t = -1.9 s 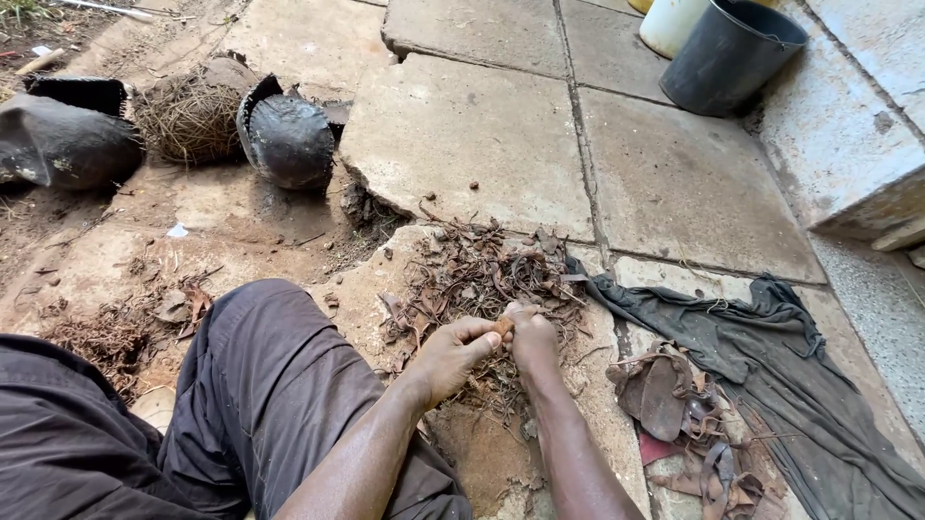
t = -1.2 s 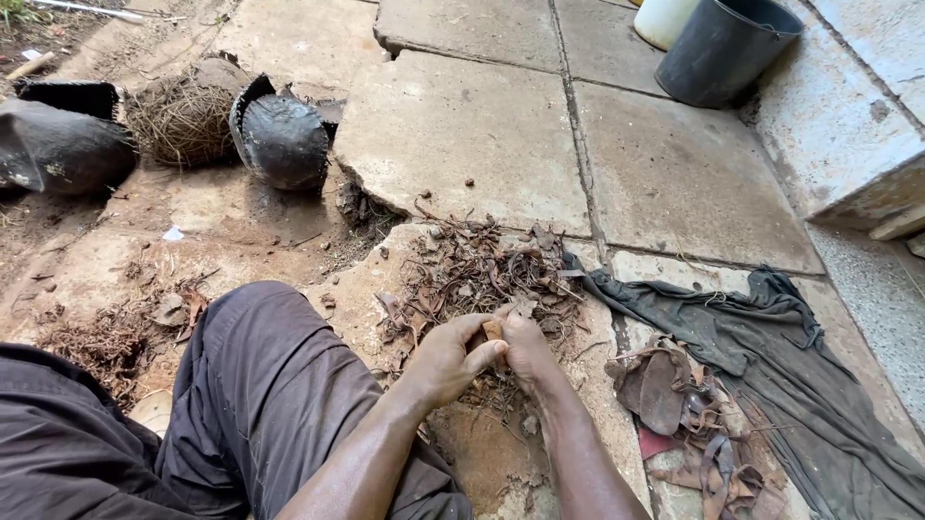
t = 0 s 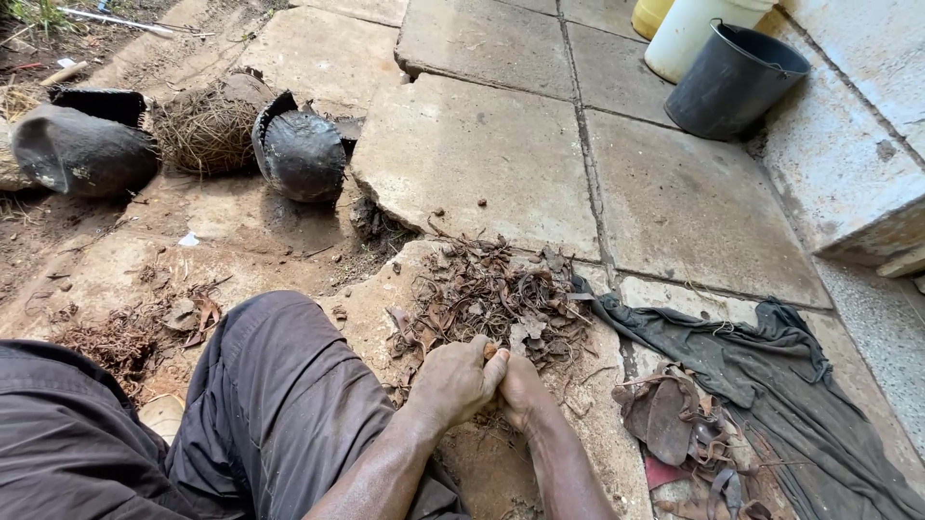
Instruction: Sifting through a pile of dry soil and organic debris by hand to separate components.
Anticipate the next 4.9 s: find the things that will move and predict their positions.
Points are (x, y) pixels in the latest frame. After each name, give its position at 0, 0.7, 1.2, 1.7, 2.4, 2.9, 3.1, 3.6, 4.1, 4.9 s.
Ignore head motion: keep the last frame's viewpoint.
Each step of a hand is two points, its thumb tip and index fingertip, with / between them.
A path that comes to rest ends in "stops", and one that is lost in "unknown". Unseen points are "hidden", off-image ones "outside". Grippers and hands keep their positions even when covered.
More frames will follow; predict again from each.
brown leather strip: (493, 350) (520, 337) (521, 338) (518, 335) (501, 322) (483, 338) (481, 339) (494, 340) (495, 335) (504, 341)
left hand: (503, 350)/(481, 367) (509, 366)/(513, 345) (505, 368)/(520, 352) (487, 344)/(475, 363) (465, 347)/(478, 331) (463, 346)/(473, 352) (465, 344)/(473, 349) (491, 354)/(492, 326) (491, 333)/(500, 333) (494, 341)/(501, 356)
right hand: (494, 348)/(483, 355) (523, 330)/(512, 319) (528, 321)/(514, 310) (541, 315)/(523, 307) (528, 322)/(571, 304) (486, 350)/(489, 322) (488, 347)/(489, 333) (501, 344)/(500, 341) (502, 338)/(493, 333) (504, 349)/(499, 341)

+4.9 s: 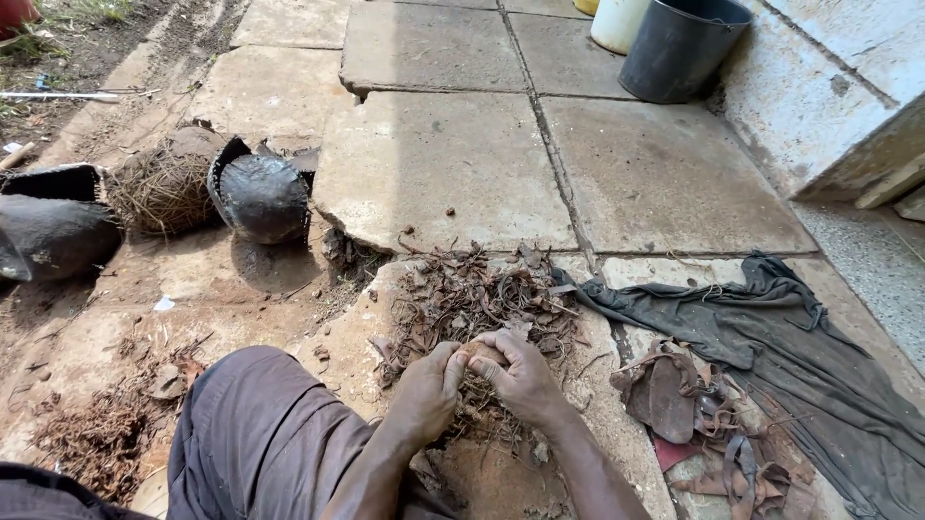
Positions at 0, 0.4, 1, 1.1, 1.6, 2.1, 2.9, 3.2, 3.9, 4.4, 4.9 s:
brown leather strip: (474, 351) (452, 336) (457, 343) (460, 346) (454, 337) (447, 348) (432, 330) (440, 339) (478, 294) (431, 358) (480, 339)
left hand: (463, 353)/(474, 366) (440, 334)/(453, 333) (464, 346)/(469, 347) (468, 347)/(472, 370) (456, 351)/(454, 319) (442, 342)/(449, 341) (443, 329)/(440, 324) (414, 323)/(448, 318) (382, 328)/(362, 319) (415, 342)/(398, 317) (411, 328)/(412, 330)
right hand: (475, 359)/(470, 351) (473, 343)/(452, 340) (468, 355)/(460, 354) (467, 358)/(460, 356) (465, 353)/(455, 340) (453, 357)/(446, 339) (445, 353)/(428, 357) (451, 358)/(441, 363) (501, 332)/(495, 310) (453, 360)/(447, 365) (537, 334)/(528, 334)

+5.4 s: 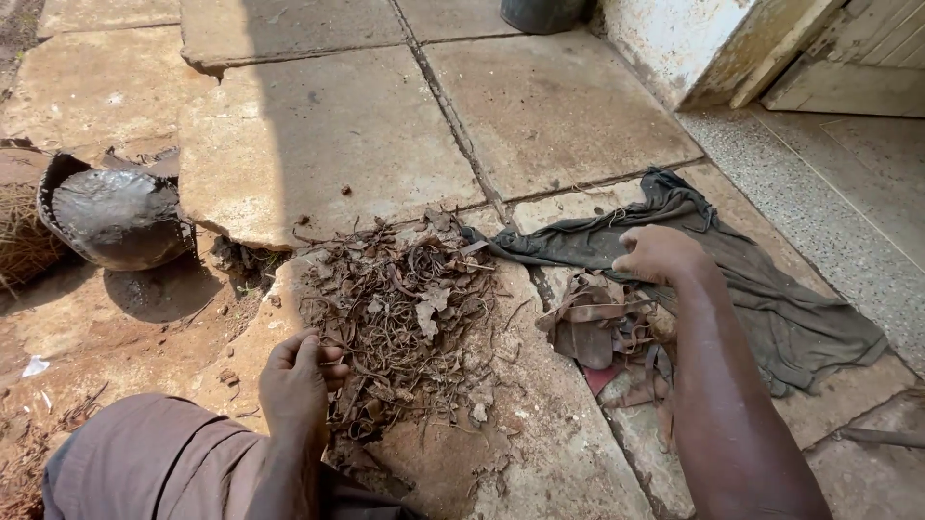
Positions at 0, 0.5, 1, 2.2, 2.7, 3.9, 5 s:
ragged grey-brown leather scrap: (431, 306) (404, 323) (397, 355) (374, 359) (374, 355) (379, 367) (377, 364)
left hand: (308, 340)/(311, 335) (308, 336)/(310, 329) (304, 339)/(306, 332) (319, 328)/(351, 329) (345, 330)/(359, 343) (374, 347)/(386, 338) (364, 350)/(383, 357)
right hand: (618, 266)/(622, 245) (417, 338)/(413, 337) (407, 355)/(413, 339) (395, 343)/(384, 342) (404, 329)/(389, 330) (394, 335)/(383, 341) (397, 336)/(396, 351)

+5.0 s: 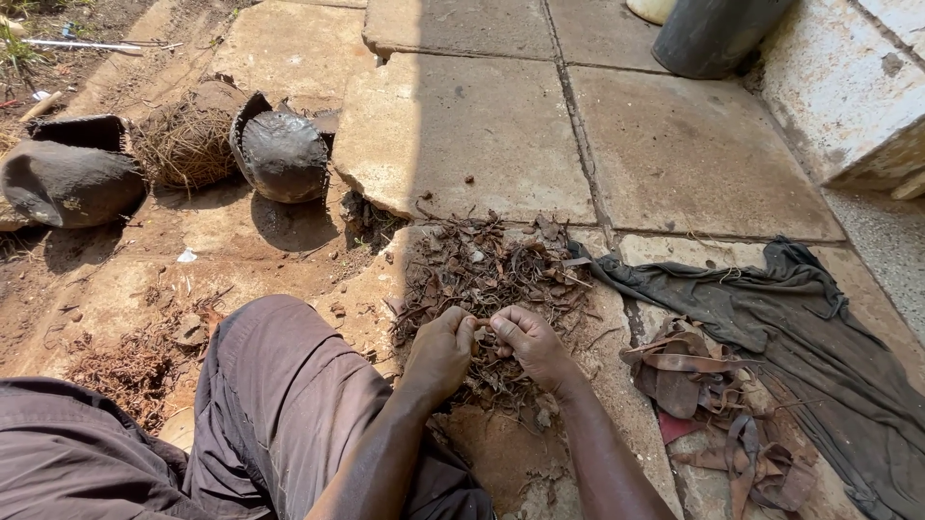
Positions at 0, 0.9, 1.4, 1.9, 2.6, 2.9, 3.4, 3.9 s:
ragged grey-brown leather scrap: (484, 332) (480, 329) (494, 327) (487, 333) (478, 329) (479, 326) (466, 329) (491, 320)
left hand: (467, 320)/(479, 333) (463, 315)/(466, 324) (481, 328)/(486, 331) (478, 323)/(482, 330) (456, 309)/(471, 339) (464, 327)/(470, 323) (458, 317)/(460, 319) (483, 324)/(487, 314)
right hand: (497, 318)/(492, 331) (497, 326)/(483, 313) (511, 315)/(495, 305) (499, 316)/(486, 331) (485, 313)/(487, 324) (492, 310)/(499, 320) (472, 329)/(470, 327) (499, 308)/(499, 305)

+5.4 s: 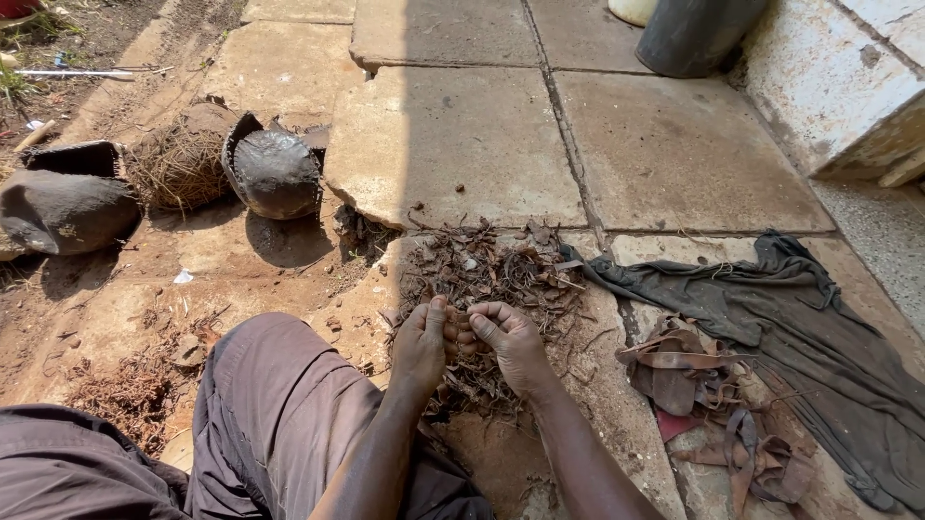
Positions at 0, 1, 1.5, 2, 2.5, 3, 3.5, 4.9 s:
left hand: (446, 298)/(463, 319) (466, 325)/(462, 321) (452, 317)/(459, 315) (424, 315)/(427, 308) (436, 313)/(442, 315) (418, 313)/(433, 316) (438, 325)/(442, 321) (446, 322)/(450, 316)
right hand: (477, 316)/(473, 312) (474, 324)/(478, 306) (593, 295)/(572, 286) (527, 349)/(532, 357) (480, 323)/(484, 319) (493, 326)/(501, 324) (638, 316)/(642, 311) (485, 315)/(486, 310)

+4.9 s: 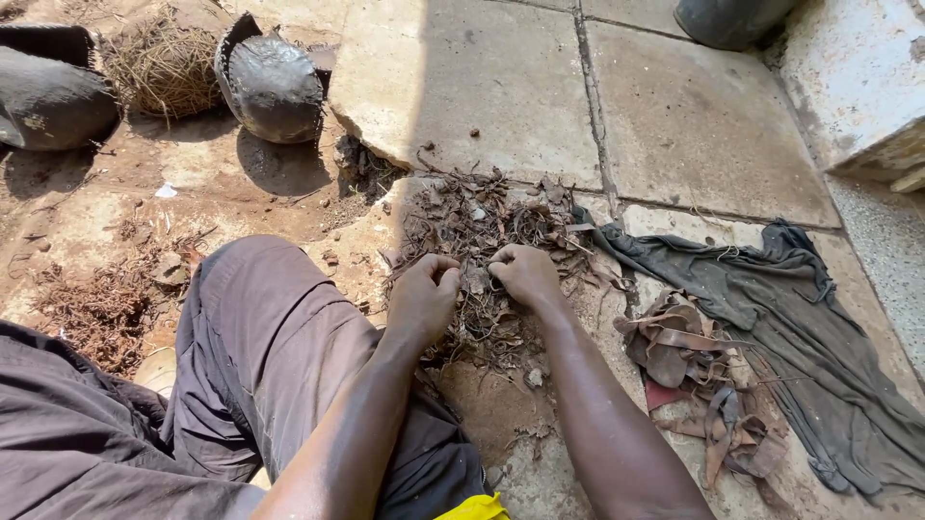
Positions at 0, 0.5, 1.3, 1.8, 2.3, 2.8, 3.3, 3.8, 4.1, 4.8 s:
left hand: (456, 278)/(460, 272) (480, 257)/(468, 232) (428, 265)/(445, 257) (424, 262)/(441, 260) (434, 264)/(449, 260) (434, 259)/(452, 251) (419, 246)/(437, 238) (404, 246)/(411, 235) (424, 269)/(437, 250) (442, 301)/(447, 290)
right hand: (492, 276)/(493, 271) (513, 277)/(515, 275) (488, 269)/(491, 263) (549, 245)/(547, 242) (522, 250)/(521, 246) (476, 258)/(475, 254) (497, 267)/(491, 254) (444, 334)/(438, 298) (437, 298)/(435, 296) (502, 292)/(473, 280)

